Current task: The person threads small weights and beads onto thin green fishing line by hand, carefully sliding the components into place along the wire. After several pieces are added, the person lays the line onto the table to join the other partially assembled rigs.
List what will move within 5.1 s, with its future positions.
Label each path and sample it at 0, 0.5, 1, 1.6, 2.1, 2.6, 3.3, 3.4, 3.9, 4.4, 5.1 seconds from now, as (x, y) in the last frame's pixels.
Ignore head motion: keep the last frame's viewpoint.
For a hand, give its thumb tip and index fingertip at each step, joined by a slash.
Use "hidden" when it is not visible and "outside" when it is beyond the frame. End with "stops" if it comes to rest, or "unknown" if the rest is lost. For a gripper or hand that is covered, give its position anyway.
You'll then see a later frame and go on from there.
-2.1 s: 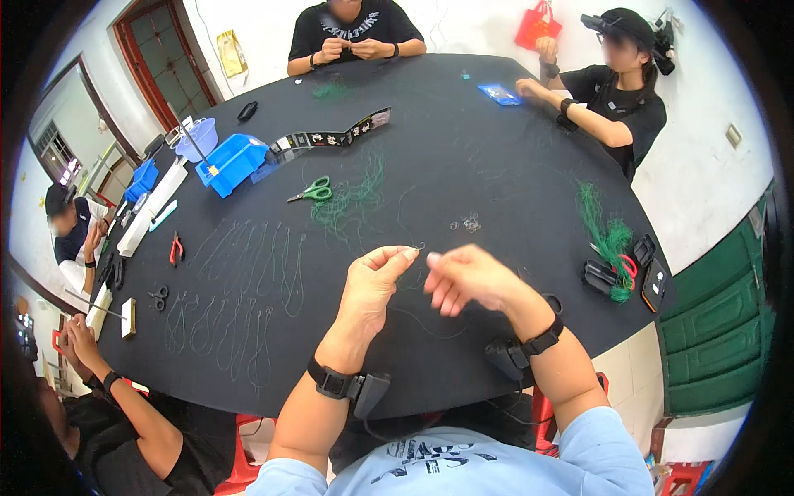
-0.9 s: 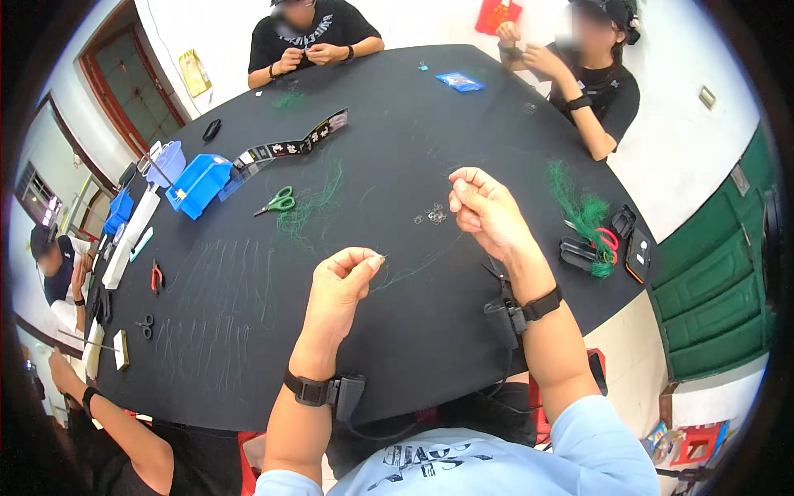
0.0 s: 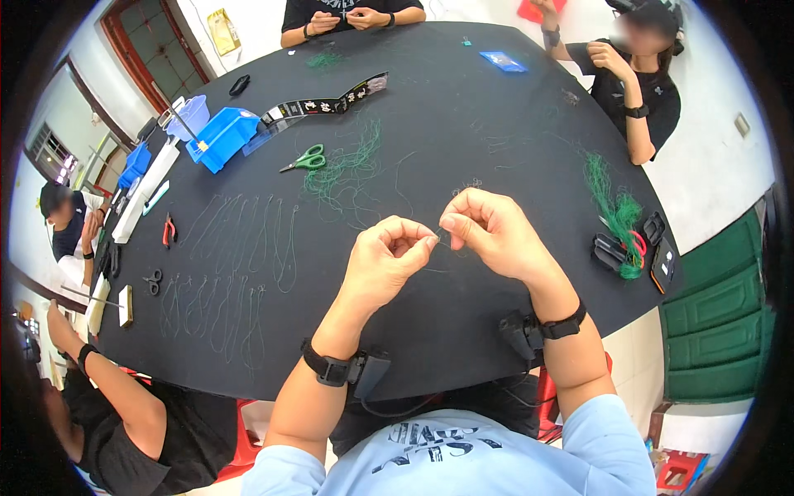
thin green fishing line rig: (439, 241) (440, 242) (431, 237) (407, 237) (425, 238) (409, 238) (410, 239) (426, 239) (421, 234) (434, 239) (421, 236)
left hand: (431, 242)/(429, 240) (433, 248)/(425, 243) (422, 238)/(420, 238) (401, 221)/(402, 218) (422, 236)/(420, 236) (404, 224)/(402, 222) (404, 225)/(400, 223) (418, 236)/(415, 230) (418, 228)/(419, 227) (424, 234)/(421, 234) (412, 230)/(410, 231)
right hand: (447, 219)/(448, 226) (447, 227)/(452, 233) (443, 229)/(443, 231) (414, 235)/(418, 232) (430, 225)/(434, 221) (418, 239)/(423, 235) (422, 240)/(425, 233) (433, 225)/(436, 220) (428, 226)/(430, 224) (434, 221)/(439, 215) (427, 227)/(431, 224)

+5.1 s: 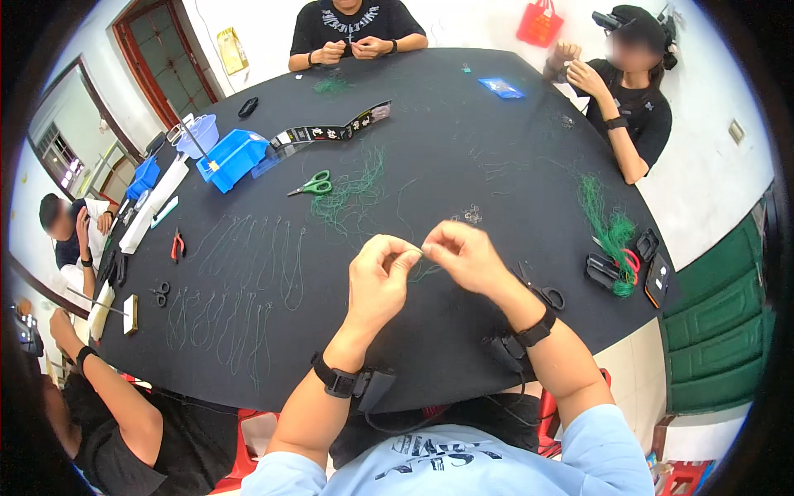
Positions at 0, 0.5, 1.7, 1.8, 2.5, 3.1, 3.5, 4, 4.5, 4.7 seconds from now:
thin green fishing line rig: (422, 259) (419, 258) (411, 255) (411, 255) (418, 252) (449, 215) (474, 208) (398, 263) (347, 295) (342, 298)
left hand: (414, 254)/(412, 254) (415, 253)/(412, 255) (403, 242)/(400, 245) (402, 242)/(400, 244) (410, 247)/(409, 247) (402, 238)/(406, 239) (396, 233)/(401, 232) (309, 276)/(322, 283) (334, 303)/(338, 290) (335, 312)/(329, 293)
right hand: (428, 251)/(431, 248) (422, 250)/(423, 249) (418, 249)/(417, 252) (416, 251)/(415, 255) (426, 237)/(423, 239) (552, 168)/(549, 167) (612, 169)/(607, 167) (508, 173)/(508, 178) (351, 304)/(356, 296) (343, 309)/(347, 301)

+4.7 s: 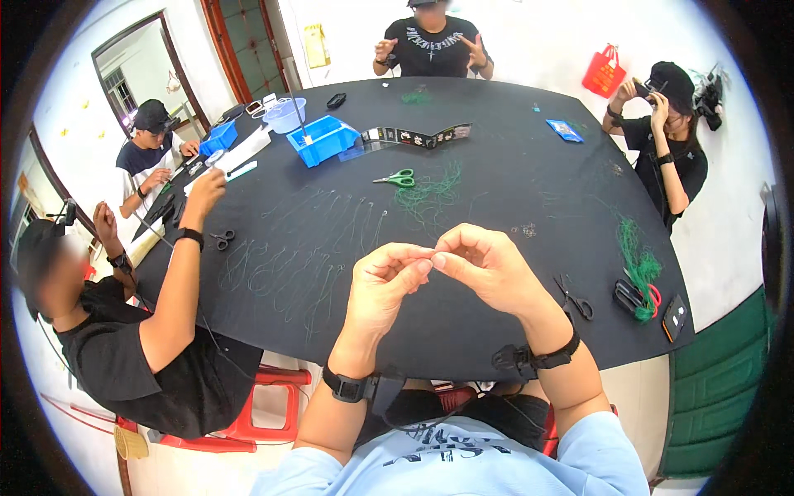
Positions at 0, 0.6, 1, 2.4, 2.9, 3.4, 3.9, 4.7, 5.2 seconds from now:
thin green fishing line rig: (434, 253) (408, 280) (379, 263) (337, 202) (325, 269) (324, 273) (333, 270) (372, 256) (454, 257)
black printed packaging strip: (418, 139) (418, 139) (418, 139) (418, 139) (418, 139) (418, 139) (408, 135) (588, 191) (659, 279)
blue plastic bin with upright rod: (323, 140) (323, 140) (323, 140) (323, 140) (319, 140) (302, 142) (293, 143) stops
left hand: (425, 265)/(423, 249) (407, 282)/(391, 268) (378, 265)/(366, 254) (334, 211)/(344, 206) (306, 261)/(310, 262) (317, 278)/(315, 269) (322, 263)/(326, 263) (367, 251)/(370, 254) (449, 252)/(449, 256)
right hand: (437, 258)/(437, 258) (415, 282)/(412, 279) (382, 261)/(383, 269) (338, 200)/(342, 192) (336, 146)/(339, 133) (302, 170)/(308, 134) (399, 149)/(403, 134) (614, 200)/(616, 196) (675, 291)/(676, 288)

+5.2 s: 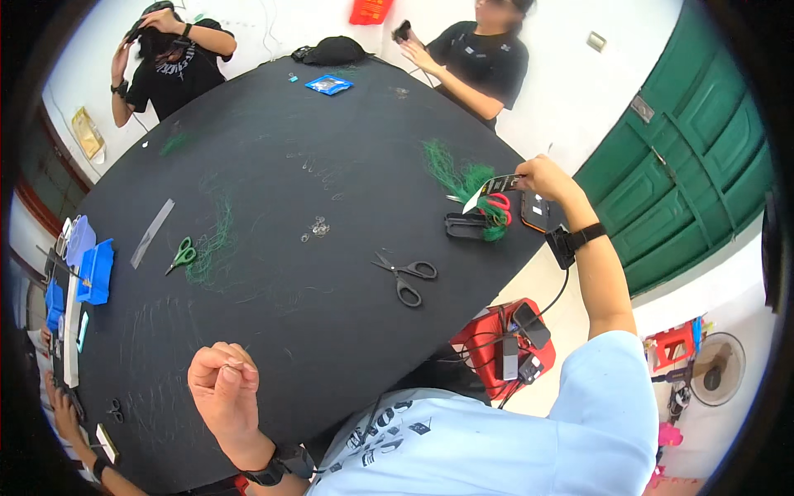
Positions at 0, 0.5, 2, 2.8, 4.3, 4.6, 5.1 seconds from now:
thin green fishing line rig: (238, 365) (203, 357) (146, 415) (125, 401) hidden (107, 390) (117, 346)
black printed packaging strip: (496, 185) (486, 220) hidden hidden hidden hidden hidden
left hand: (228, 369)/(235, 364) (191, 362)/(198, 361) (144, 422)/(145, 420) (120, 408)/(124, 406) (72, 380)/(73, 364) (97, 398)/(103, 395) (114, 358)/(117, 354)
right hand: (521, 184)/(521, 180) (461, 172)/(432, 133) (77, 271)/(79, 271) (176, 217)/(182, 208) (106, 208)/(114, 199) (118, 173)/(123, 168) (139, 247)/(134, 244)

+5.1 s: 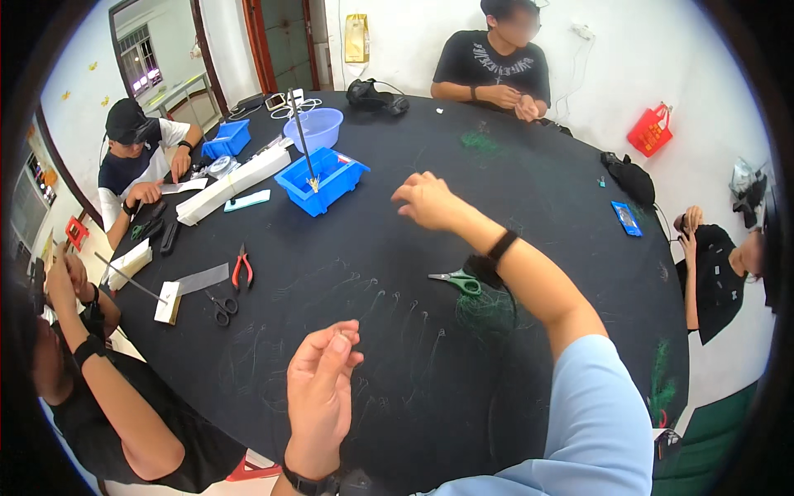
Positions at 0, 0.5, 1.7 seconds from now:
thin green fishing line rig: (352, 330) (366, 337) (339, 306)
left hand: (335, 339)/(340, 335) (356, 348)/(363, 339) (284, 335)/(293, 328)
right hand: (404, 212)/(397, 202) (379, 361)/(355, 345) (392, 277)/(389, 269)

